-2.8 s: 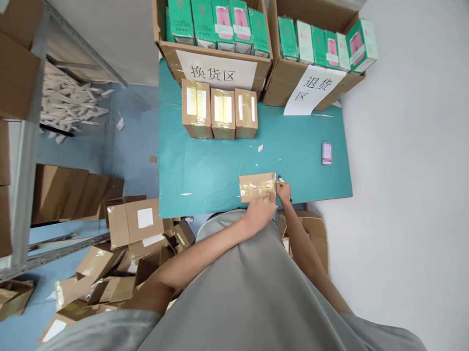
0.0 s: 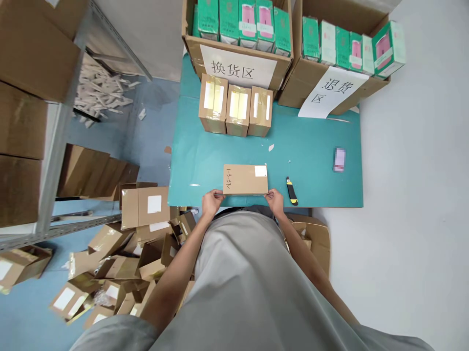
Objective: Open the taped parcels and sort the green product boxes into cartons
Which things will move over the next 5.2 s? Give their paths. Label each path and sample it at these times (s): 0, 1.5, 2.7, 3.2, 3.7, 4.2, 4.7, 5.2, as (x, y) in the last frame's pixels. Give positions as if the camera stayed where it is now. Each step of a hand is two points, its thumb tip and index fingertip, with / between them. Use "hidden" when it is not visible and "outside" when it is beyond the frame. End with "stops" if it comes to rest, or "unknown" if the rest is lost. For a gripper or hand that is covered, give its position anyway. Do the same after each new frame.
taped cardboard parcel with handwriting: (245, 179) (246, 173) (241, 181) (241, 181) (241, 181) (241, 181) (259, 182) (257, 180)
black and yellow utility knife: (292, 191) (292, 191) (292, 191) (292, 191) (292, 191) (291, 185) (295, 179) (247, 183)
large taped parcel with white label: (213, 103) (213, 103) (211, 98) (227, 108) (244, 106) stops
medium taped parcel with white label: (238, 109) (238, 109) (236, 106) (250, 113) (267, 113) stops
small taped parcel with white label: (260, 110) (260, 110) (259, 105) (273, 114) (289, 112) stops
left hand: (224, 196)/(224, 194) (229, 155)/(226, 157) (206, 115)/(196, 111) (224, 124)/(216, 121) (241, 124)/(230, 120) (223, 169)/(213, 163) (254, 189)/(237, 164) (243, 187)/(240, 172)
right hand: (264, 194)/(266, 194) (268, 159)/(267, 161) (252, 122)/(264, 125) (267, 130)/(273, 133) (281, 141)/(294, 138) (286, 191)/(296, 181) (292, 183)/(291, 173) (251, 184)/(250, 180)

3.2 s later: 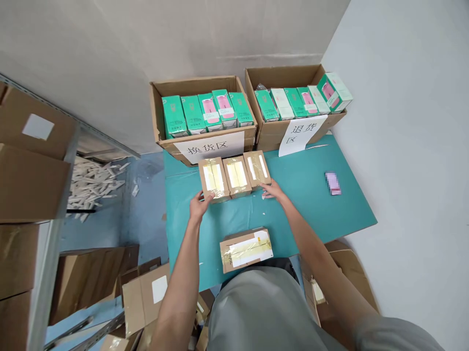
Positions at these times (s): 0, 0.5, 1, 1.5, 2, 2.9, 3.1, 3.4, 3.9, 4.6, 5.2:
taped cardboard parcel with handwriting: (246, 250) (246, 250) (246, 250) (265, 243) (263, 243) (262, 246) (263, 244) (264, 241) (262, 241) (252, 245) (275, 238)
black and yellow utility knife: (301, 233) (301, 233) (298, 229) (301, 228) (257, 254) (251, 252) (281, 244) (306, 235) (327, 220) (289, 241) (301, 240)
large taped parcel with white label: (214, 179) (229, 172) stops
medium taped parcel with white label: (237, 175) (252, 170) stops
small taped parcel with white label: (257, 170) (271, 162) stops
left hand: (215, 193)/(206, 190) (231, 187)/(220, 184) (226, 241)/(214, 232) (263, 252)/(238, 225) (251, 255)/(244, 234) (251, 256)/(245, 234) (250, 256)/(244, 233) (250, 251)/(241, 234) (248, 249)/(238, 235) (230, 253)/(222, 240) (260, 243)/(257, 228)
right hand: (257, 182)/(264, 180) (273, 187)/(284, 177) (295, 232)/(302, 217) (299, 229)/(294, 216) (259, 250)/(256, 242) (254, 246)/(253, 239) (269, 241)/(267, 236) (294, 233)/(293, 232) (316, 222)/(314, 223) (274, 238)/(279, 237) (288, 232)/(293, 231)

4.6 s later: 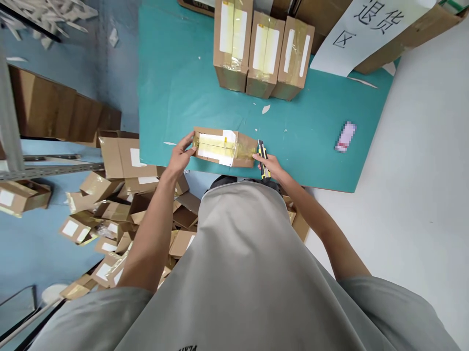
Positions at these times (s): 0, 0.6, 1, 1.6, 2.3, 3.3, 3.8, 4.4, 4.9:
taped cardboard parcel with handwriting: (225, 148) (254, 152) (254, 154) stops
black and yellow utility knife: (263, 161) (280, 159) (283, 158) (241, 165) (238, 169) (237, 172) (238, 171) (236, 169) (236, 173)
left hand: (199, 145)/(195, 132) (235, 156)/(239, 142) (240, 145)/(239, 142) (242, 146)/(239, 142) (239, 145)/(239, 142) (240, 144)/(237, 141) (241, 144)/(238, 142) (241, 146)/(238, 143) (238, 147)/(237, 145)
right hand: (250, 154)/(256, 157) (267, 150)/(272, 154) (271, 152)/(276, 156) (231, 168)/(245, 157) (239, 174)/(240, 170) (237, 178)/(239, 174) (235, 174)/(238, 168) (238, 173)/(239, 171) (238, 177)/(239, 174)

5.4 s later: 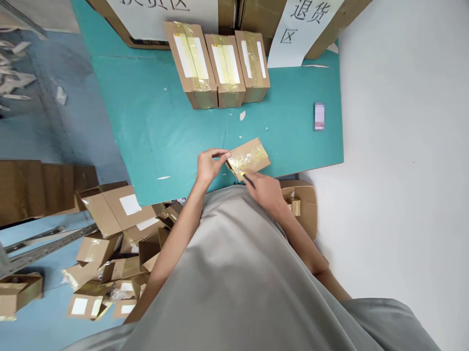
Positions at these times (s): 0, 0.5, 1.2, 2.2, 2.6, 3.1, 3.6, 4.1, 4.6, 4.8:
taped cardboard parcel with handwriting: (248, 160) (249, 157) (247, 155) (233, 159) (212, 163) (239, 158) stops
black and yellow utility knife: (248, 180) (273, 171) (268, 161) (278, 164) (247, 165) (273, 154) (232, 159) (230, 158) (268, 157) (283, 157)
left hand: (231, 153)/(229, 153) (240, 143)/(241, 139) (264, 154)/(265, 153) (238, 160)/(240, 156) (194, 170)/(189, 161) (223, 164)/(219, 152) (222, 164)/(222, 153) (221, 164)/(221, 152) (220, 163)/(218, 154) (219, 163)/(217, 154)
right hand: (248, 178)/(245, 171) (271, 164)/(268, 166) (269, 162)/(269, 156) (275, 166)/(274, 169) (241, 153)/(245, 163) (268, 149)/(267, 154) (231, 163)/(227, 158) (232, 160)/(228, 157) (260, 157)/(255, 157) (277, 158)/(270, 157)

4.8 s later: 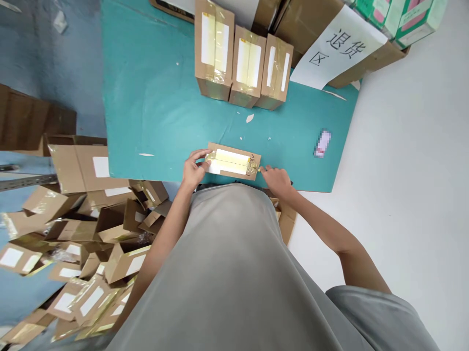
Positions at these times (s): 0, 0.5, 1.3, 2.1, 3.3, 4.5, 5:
taped cardboard parcel with handwriting: (232, 162) (230, 162) (217, 161) (246, 169) stops
black and yellow utility knife: (275, 175) (282, 176) (259, 173) hidden (228, 177) (228, 180) (230, 180)
left hand: (210, 161)/(211, 152) (209, 160)/(207, 151) (186, 154)/(186, 145) (235, 156)/(234, 150) (239, 156)/(234, 154) (236, 154)/(232, 154) (233, 154)/(231, 154)
right hand: (269, 175)/(263, 171) (276, 177)/(268, 172) (245, 166)/(246, 169) unknown

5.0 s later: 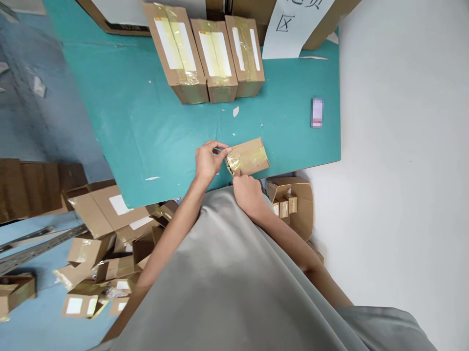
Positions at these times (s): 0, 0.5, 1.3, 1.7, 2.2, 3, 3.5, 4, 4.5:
taped cardboard parcel with handwriting: (247, 158) (251, 159) (248, 157) (248, 156) (249, 157) (250, 155) (226, 165) (206, 165) (210, 168)
black and yellow utility knife: (234, 173) (277, 165) (271, 158) (269, 155) (274, 162) (282, 172) (275, 151) (269, 158) (269, 158)
left hand: (230, 149)/(228, 150) (253, 154)/(256, 149) (260, 156)/(263, 153) (260, 154)/(263, 153) (261, 155)/(263, 154) (259, 154)/(260, 150) (213, 172)/(207, 157) (175, 182)/(182, 175) (194, 189)/(194, 169)
right hand: (241, 182)/(237, 176) (274, 169)/(273, 158) (271, 164)/(269, 154) (270, 165)/(268, 152) (273, 168)/(272, 154) (281, 175)/(280, 167) (273, 153)/(279, 147) (235, 154)/(235, 157) (231, 150)/(230, 147)

